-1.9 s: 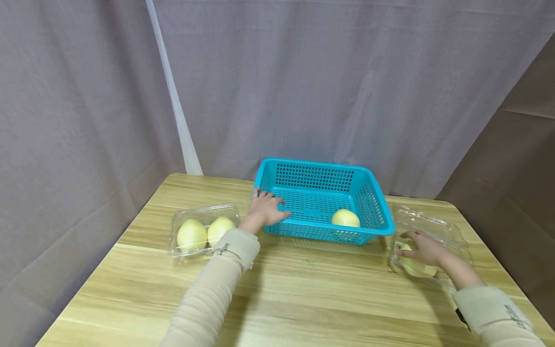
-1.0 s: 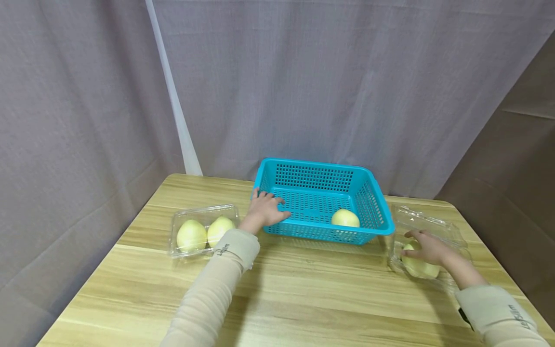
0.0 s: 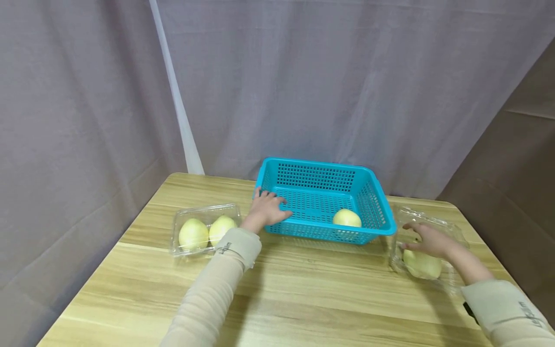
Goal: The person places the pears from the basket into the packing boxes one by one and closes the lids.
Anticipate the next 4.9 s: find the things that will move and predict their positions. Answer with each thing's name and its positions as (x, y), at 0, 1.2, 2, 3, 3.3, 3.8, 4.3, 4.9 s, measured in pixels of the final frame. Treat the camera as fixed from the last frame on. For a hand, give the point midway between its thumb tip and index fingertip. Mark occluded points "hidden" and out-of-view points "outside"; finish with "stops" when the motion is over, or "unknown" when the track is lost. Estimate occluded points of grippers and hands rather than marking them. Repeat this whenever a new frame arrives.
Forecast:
right hand: (409, 236) (400, 218) (378, 216) (356, 214) (352, 215) (348, 214) stops

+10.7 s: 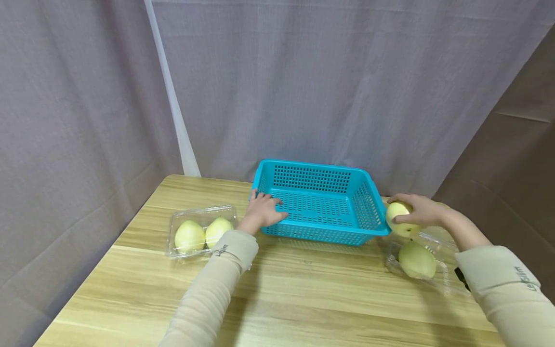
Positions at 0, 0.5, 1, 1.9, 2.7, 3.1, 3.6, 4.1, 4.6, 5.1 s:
pale yellow pear: (404, 220) (421, 228) (439, 240) (455, 263) (451, 265) (447, 265) stops
right hand: (396, 211) (412, 219) (428, 231) (447, 251) (444, 254) (440, 255) (436, 258) (435, 259) (434, 257) (437, 254)

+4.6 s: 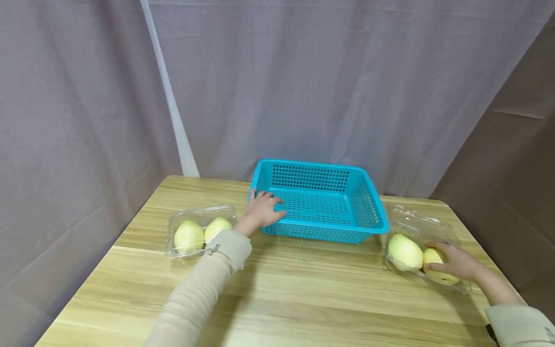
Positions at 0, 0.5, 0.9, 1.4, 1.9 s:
left hand: (295, 206) (292, 203) (294, 204) (310, 206) (348, 223)
right hand: (432, 255) (435, 252) (439, 246) (448, 239) (457, 233)

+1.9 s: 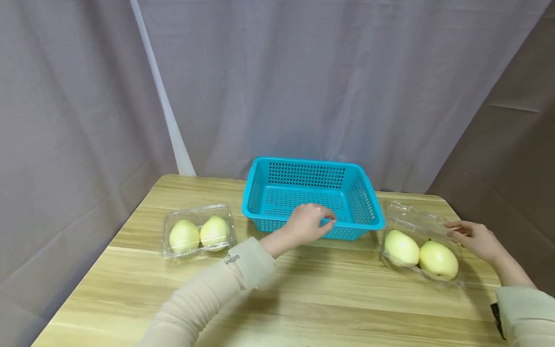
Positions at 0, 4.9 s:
left hand: (343, 220) (392, 242)

